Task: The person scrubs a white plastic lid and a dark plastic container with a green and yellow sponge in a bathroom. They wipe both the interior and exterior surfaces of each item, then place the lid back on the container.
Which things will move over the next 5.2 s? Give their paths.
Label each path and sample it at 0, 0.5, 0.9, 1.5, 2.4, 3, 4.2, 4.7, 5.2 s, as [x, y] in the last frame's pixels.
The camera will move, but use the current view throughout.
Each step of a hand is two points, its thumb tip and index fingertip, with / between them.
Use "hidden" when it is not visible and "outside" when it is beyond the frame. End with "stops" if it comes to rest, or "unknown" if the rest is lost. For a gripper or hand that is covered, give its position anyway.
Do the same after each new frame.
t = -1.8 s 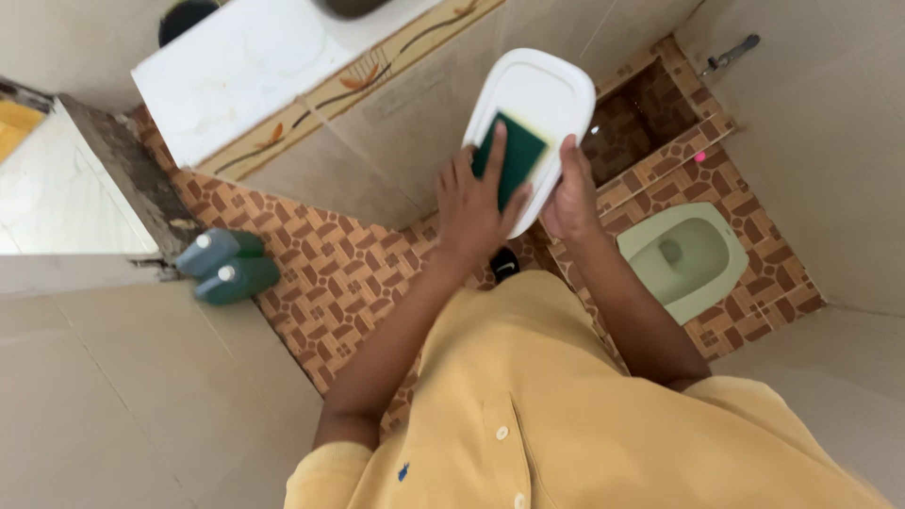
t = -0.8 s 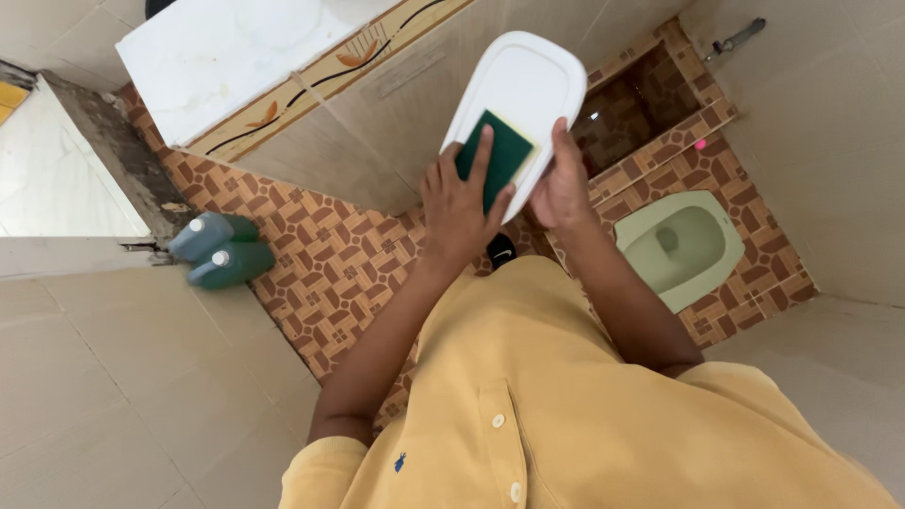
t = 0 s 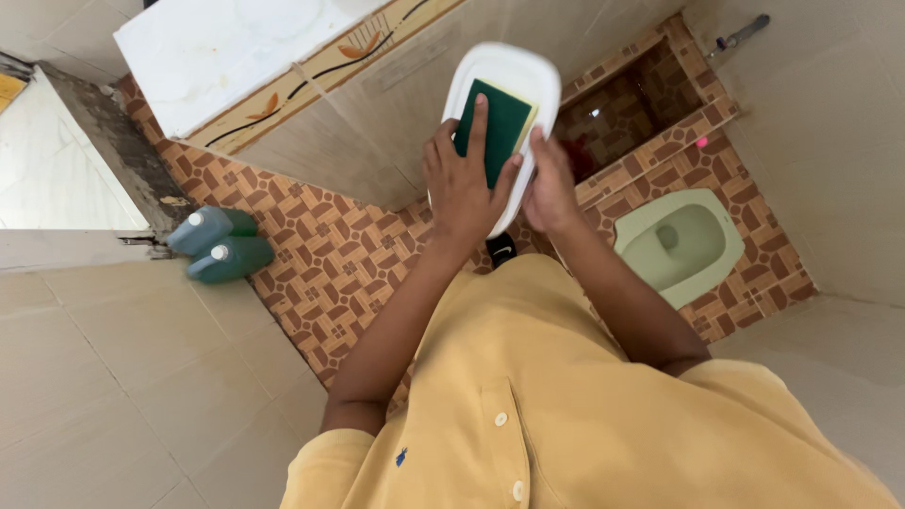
white plastic lid: [501, 130] [502, 145] [496, 129] [554, 90] [529, 128] [509, 159] [544, 86] [533, 82] [536, 92]
green and yellow sponge: [495, 131] [478, 122] [494, 152] [479, 168] [471, 158] [464, 150] [455, 148] [488, 155] [479, 151]
left hand: [517, 159]/[479, 104] [501, 145]/[461, 91] [515, 176]/[480, 124] [505, 186]/[460, 142] [496, 180]/[457, 131] [488, 170]/[447, 122] [478, 163]/[429, 126] [510, 175]/[459, 142] [492, 163]/[451, 134]
right hand: [542, 120]/[514, 111] [540, 132]/[516, 125] [548, 128]/[517, 117] [617, 99]/[582, 72] [578, 106]/[545, 97] [547, 127]/[526, 127] [598, 99]/[569, 67] [543, 130]/[536, 104] [547, 148]/[532, 118]

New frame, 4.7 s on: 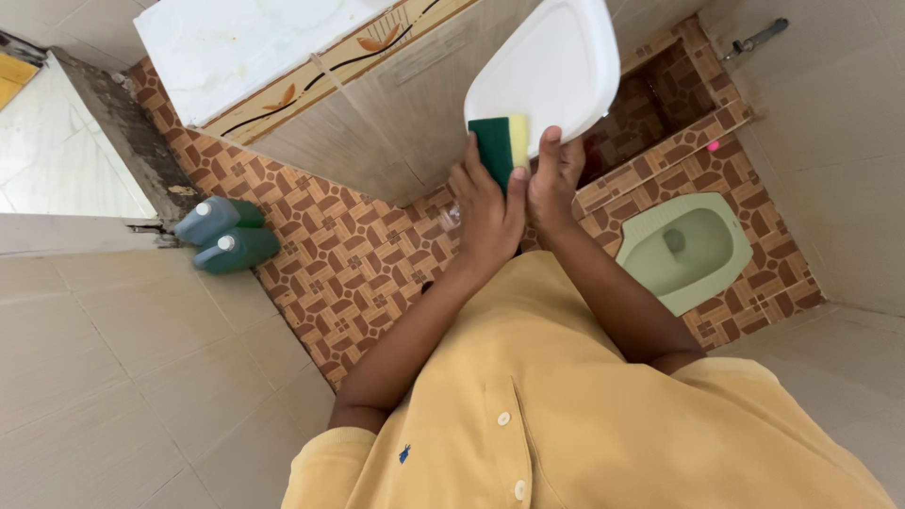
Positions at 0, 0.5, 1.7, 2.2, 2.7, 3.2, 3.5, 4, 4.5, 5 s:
white plastic lid: [546, 79] [549, 89] [483, 175] [529, 145] [532, 137] [537, 149] [511, 151] [529, 152] [537, 163] [548, 144]
green and yellow sponge: [499, 151] [489, 148] [491, 146] [487, 121] [463, 116] [491, 140] [444, 126] [457, 131] [480, 141] [491, 146]
left hand: [520, 172]/[470, 138] [503, 159]/[462, 130] [511, 171]/[460, 117] [499, 153]/[463, 89] [466, 128]/[434, 77] [502, 169]/[465, 110] [438, 123]/[427, 95] [445, 136]/[435, 101] [487, 158]/[445, 101] [514, 164]/[468, 105]
right hand: [555, 127]/[548, 102] [559, 146]/[543, 115] [495, 201]/[504, 138] [531, 165]/[526, 132] [535, 165]/[525, 141] [536, 160]/[525, 136] [549, 176]/[525, 151] [548, 173]/[541, 152] [572, 134]/[550, 109] [582, 107]/[540, 94]

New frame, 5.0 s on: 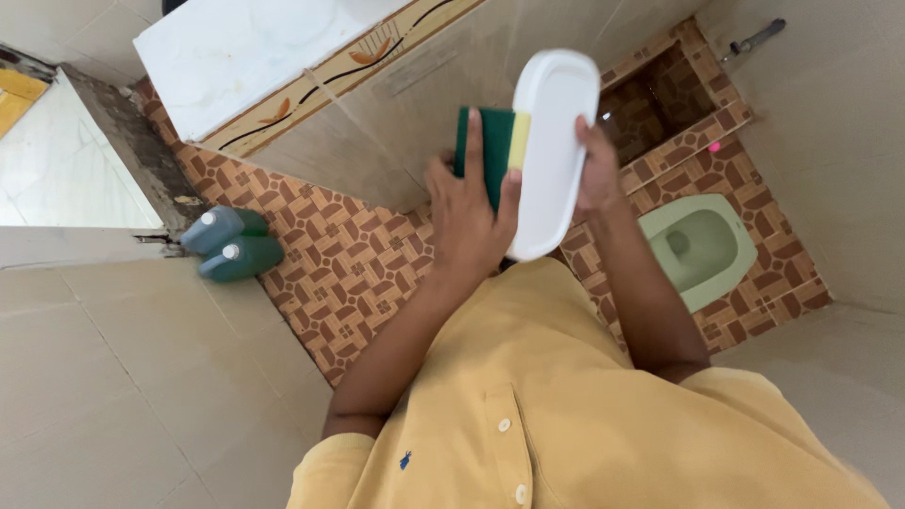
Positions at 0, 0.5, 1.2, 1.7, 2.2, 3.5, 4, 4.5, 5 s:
white plastic lid: [549, 154] [569, 126] [573, 127] [568, 109] [570, 107] [553, 143] [584, 103] [600, 87] [595, 96]
green and yellow sponge: [492, 157] [526, 156] [532, 137] [516, 138] [508, 133] [502, 135] [503, 161] [496, 165] [476, 141]
left hand: [515, 175]/[470, 117] [552, 177]/[515, 119] [557, 157]/[519, 99] [543, 167]/[492, 118] [533, 156]/[483, 106] [512, 152]/[479, 98] [519, 177]/[479, 130] [515, 186]/[482, 144] [476, 159]/[497, 131]
right hand: [582, 118]/[541, 105] [595, 105]/[550, 98] [604, 104]/[555, 95] [600, 119]/[564, 101] [605, 119]/[569, 102] [594, 113]/[580, 110] [634, 74]/[619, 59] [640, 116]/[647, 100] [664, 152]/[637, 107]

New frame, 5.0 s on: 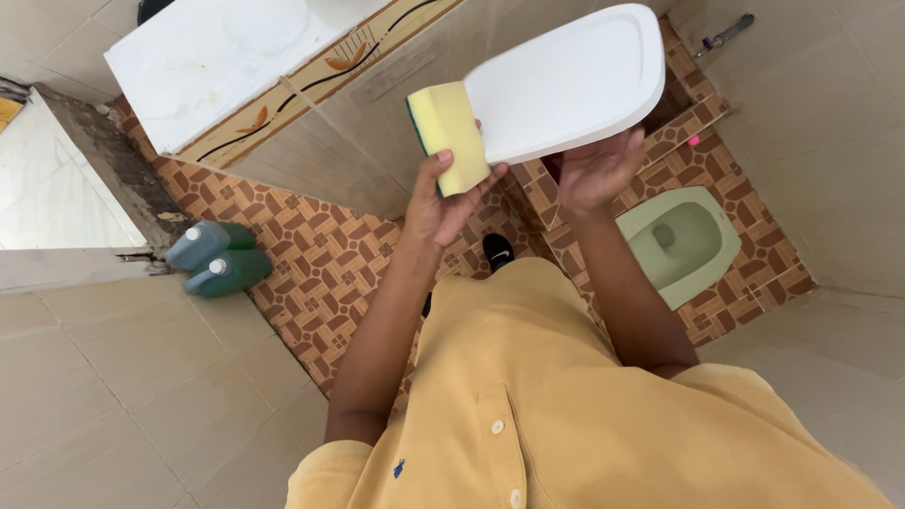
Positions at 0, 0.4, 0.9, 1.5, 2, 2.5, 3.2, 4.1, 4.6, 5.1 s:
white plastic lid: [563, 85] [602, 122] [570, 96] [539, 123] [536, 123] [537, 131] [525, 159] [510, 155] [559, 35] outside
green and yellow sponge: [448, 137] [482, 159] [498, 180] [482, 155] [472, 160] [465, 171] [316, 156] [86, 99] stops
left hand: [448, 155]/[469, 126] [462, 162]/[503, 154] [519, 210]/[469, 157] [499, 168]/[447, 116] [494, 168]/[437, 117] [496, 171]/[436, 122] [376, 153]/[283, 121] [308, 128]/[301, 123] [520, 122]/[520, 124] outside
right hand: [635, 136]/[606, 93] [591, 100]/[565, 82] [592, 94]/[561, 102] [561, 109]/[534, 126] [560, 111]/[538, 131] [558, 109]/[539, 125] [544, 133]/[532, 145] [543, 147]/[528, 128] [611, 74]/[610, 31] outside

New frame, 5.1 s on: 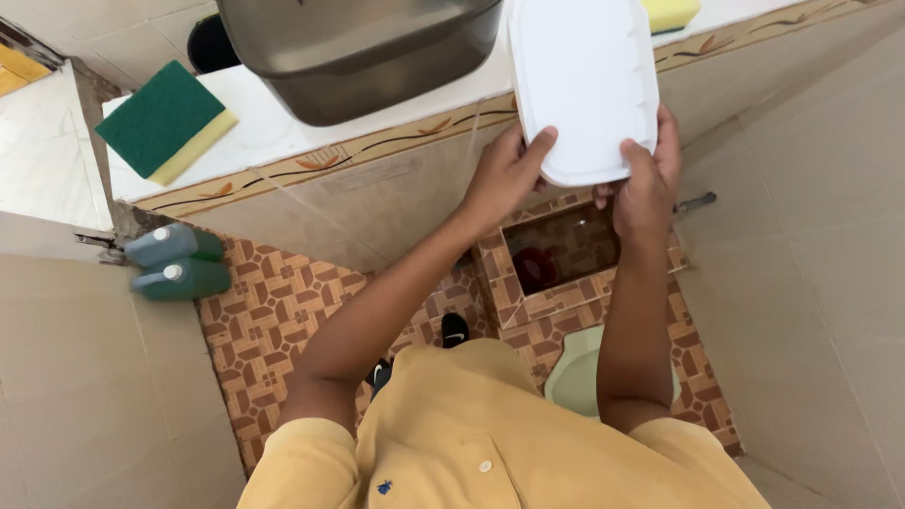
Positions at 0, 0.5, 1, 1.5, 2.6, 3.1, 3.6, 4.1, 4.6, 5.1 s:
white plastic lid: [584, 78] [571, 24] [596, 44] [596, 44] [596, 44] hidden hidden hidden hidden hidden
green and yellow sponge: [165, 123] [165, 123] [165, 123] [165, 123] hidden hidden [289, 265] [402, 303] [445, 320] [453, 349]
dark plastic container: [361, 49] [361, 49] [361, 49] [414, 36] [302, 324] [293, 299] [359, 297] [438, 309] [461, 287] [469, 291]
left hand: [552, 130]/[555, 137] [572, 107]/[542, 110] [411, 137]/[404, 141] [344, 42]/outside [302, 357]/[279, 323] [283, 357]/[302, 335] [339, 363]/[365, 349] [410, 366]/[433, 356] [435, 350]/[457, 344] [441, 345]/[459, 337]
right hand: [629, 138]/[640, 96] [623, 55]/[632, 43] [654, 117]/[661, 123] outside [384, 264]/[370, 246] unknown

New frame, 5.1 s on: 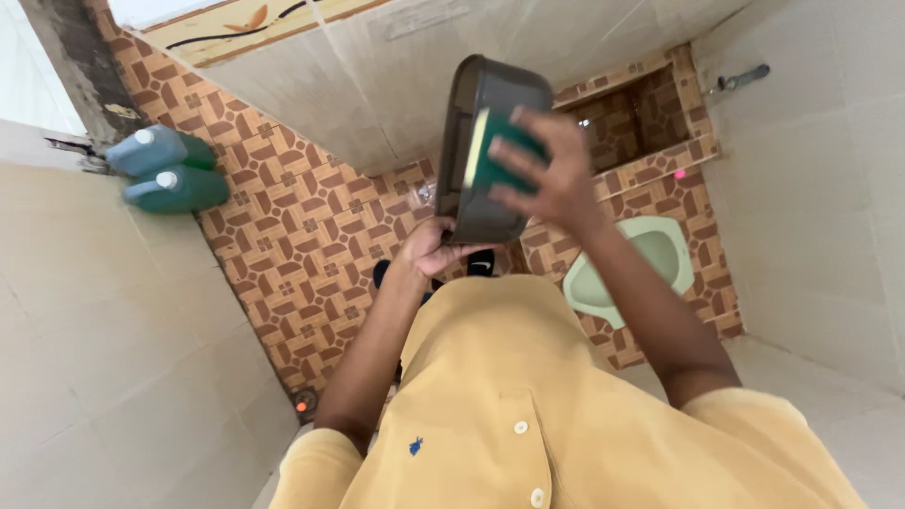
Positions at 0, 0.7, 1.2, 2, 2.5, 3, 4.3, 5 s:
green and yellow sponge: [505, 154] [519, 80] [538, 84] [539, 166] [542, 198] [551, 159] [538, 92] [472, 211]
dark plastic container: [492, 150] [477, 137] [485, 139] [467, 182] [457, 184] [466, 194] [479, 153] [471, 139]
left hand: [459, 218]/[477, 210] [442, 202]/[461, 199] [444, 205]/[461, 198] [419, 177]/[430, 156] [395, 160]/[411, 132] [415, 177]/[425, 155] [439, 217]/[449, 218] [436, 204]/[449, 200]
right hand: [488, 193]/[493, 150] [497, 109]/[520, 60] [513, 107]/[541, 62] [519, 189]/[542, 139] [521, 216]/[549, 170] [537, 178]/[561, 128] [531, 122]/[528, 80] [480, 237]/[463, 213]

